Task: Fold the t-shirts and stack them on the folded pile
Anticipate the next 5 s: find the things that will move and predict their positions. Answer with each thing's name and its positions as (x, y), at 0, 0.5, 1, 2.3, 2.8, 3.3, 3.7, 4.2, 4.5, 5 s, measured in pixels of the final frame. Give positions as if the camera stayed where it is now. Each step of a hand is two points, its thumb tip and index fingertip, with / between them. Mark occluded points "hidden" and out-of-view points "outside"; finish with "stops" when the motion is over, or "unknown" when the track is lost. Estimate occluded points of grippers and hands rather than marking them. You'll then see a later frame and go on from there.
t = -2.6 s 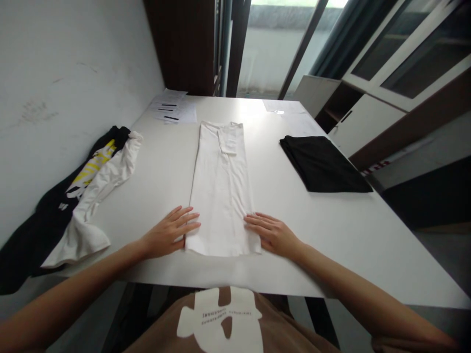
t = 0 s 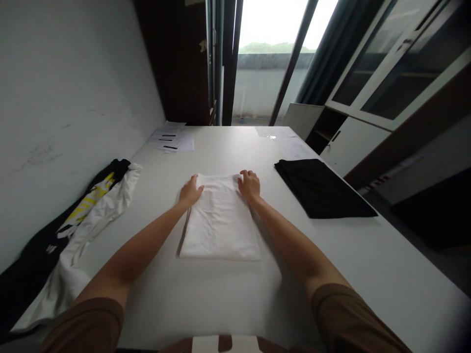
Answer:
left hand: (203, 187)/(198, 176) (193, 235)/(197, 226) (182, 262)/(190, 256) (214, 277)/(227, 245) (227, 228)/(233, 220) (242, 197)/(246, 189) (239, 197)/(245, 190) (243, 203)/(245, 191) (242, 200)/(243, 194) (236, 198)/(239, 195)
right hand: (240, 178)/(240, 175) (224, 190)/(222, 184) (196, 197)/(194, 188) (195, 191)/(196, 179) (249, 179)/(247, 175) (247, 190)/(245, 190) (242, 214)/(238, 209) (251, 269)/(240, 269) (255, 265)/(245, 266) (230, 267)/(219, 257)

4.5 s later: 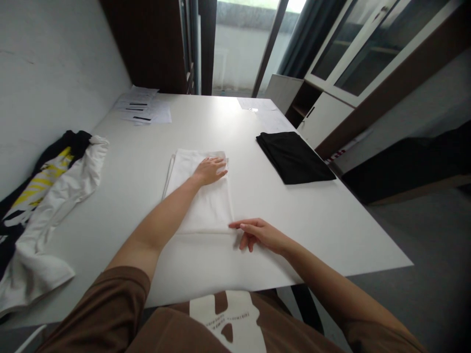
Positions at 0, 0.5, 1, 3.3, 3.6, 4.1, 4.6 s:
left hand: (226, 171)/(227, 165) (220, 169)/(224, 166) (195, 191)/(195, 177) (184, 176)/(180, 162) (194, 174)/(196, 160) (187, 169)/(189, 161) unknown
right hand: (240, 225)/(231, 228) (218, 229)/(207, 222) (207, 231)/(207, 207) (218, 182)/(212, 180) (209, 182)/(203, 184) (204, 181)/(206, 180) (201, 189)/(202, 182)

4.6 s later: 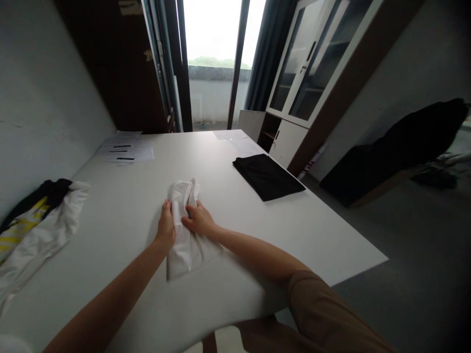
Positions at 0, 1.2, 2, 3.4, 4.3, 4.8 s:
white t-shirt: (187, 227) (262, 174) (274, 168) (270, 175) stops
right hand: (182, 219)/(184, 212) (267, 165)/(267, 163) (272, 159)/(271, 159) (256, 172)/(255, 169) (266, 175)/(270, 168) (256, 180)/(255, 175)

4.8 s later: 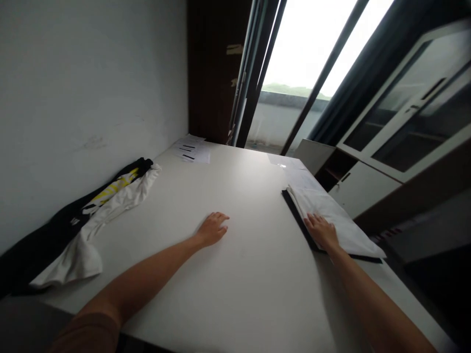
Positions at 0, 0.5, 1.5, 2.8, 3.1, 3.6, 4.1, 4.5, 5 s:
white t-shirt: (96, 226) (96, 229) (198, 235) (225, 240) (213, 255) stops
left hand: (226, 228)/(230, 220) (153, 191)/(150, 186) (190, 225)/(191, 224) (220, 200)/(225, 199) (221, 197)/(220, 188) (225, 200)/(226, 194) (221, 203)/(223, 205) (224, 204)/(228, 201) (219, 199)/(222, 194)
right hand: (307, 220)/(307, 215) (330, 227)/(336, 217) (226, 212)/(226, 205) (246, 202)/(248, 207) (238, 207)/(238, 203) (239, 201)/(238, 204) (254, 194)/(248, 192) (251, 196)/(246, 194) (251, 197)/(248, 201)

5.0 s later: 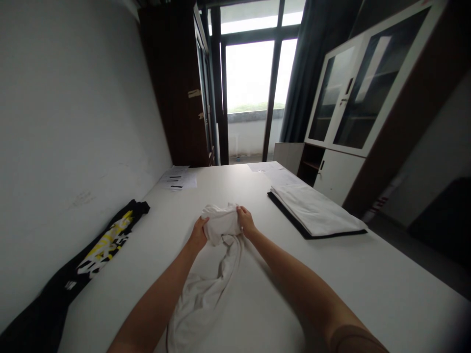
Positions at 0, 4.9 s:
left hand: (209, 217)/(212, 212) (158, 165)/(151, 170)
right hand: (238, 207)/(237, 212) (251, 193)/(255, 191)

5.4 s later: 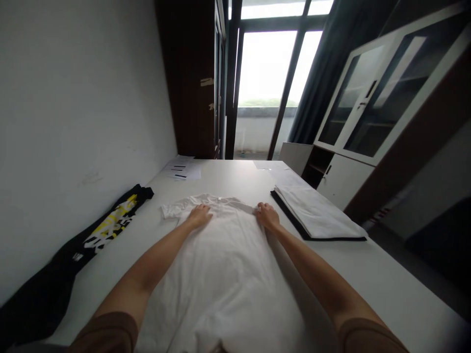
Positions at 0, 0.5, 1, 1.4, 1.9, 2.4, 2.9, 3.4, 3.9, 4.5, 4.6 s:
white t-shirt: (222, 270) (222, 262) (221, 261) (218, 259) (220, 263) (223, 264) (225, 267) (222, 260) (223, 252) (217, 252) (215, 253)
left hand: (211, 215)/(210, 209) (215, 215)/(212, 206) (214, 213)/(211, 205) (252, 289)/(259, 273) (264, 322)/(273, 294) outside (244, 251)/(249, 239) (214, 202)/(213, 198) (214, 198)/(211, 193) (193, 193)/(191, 190) (185, 195)/(183, 193)
right hand: (259, 212)/(258, 208) (235, 217)/(236, 209) (244, 215)/(245, 209) (243, 215)/(243, 209) (266, 209)/(268, 209) (275, 196)/(275, 197) (281, 199)/(281, 197) (241, 201)/(238, 201) (235, 197)/(234, 193) (251, 201)/(252, 197) (254, 201)/(256, 198)

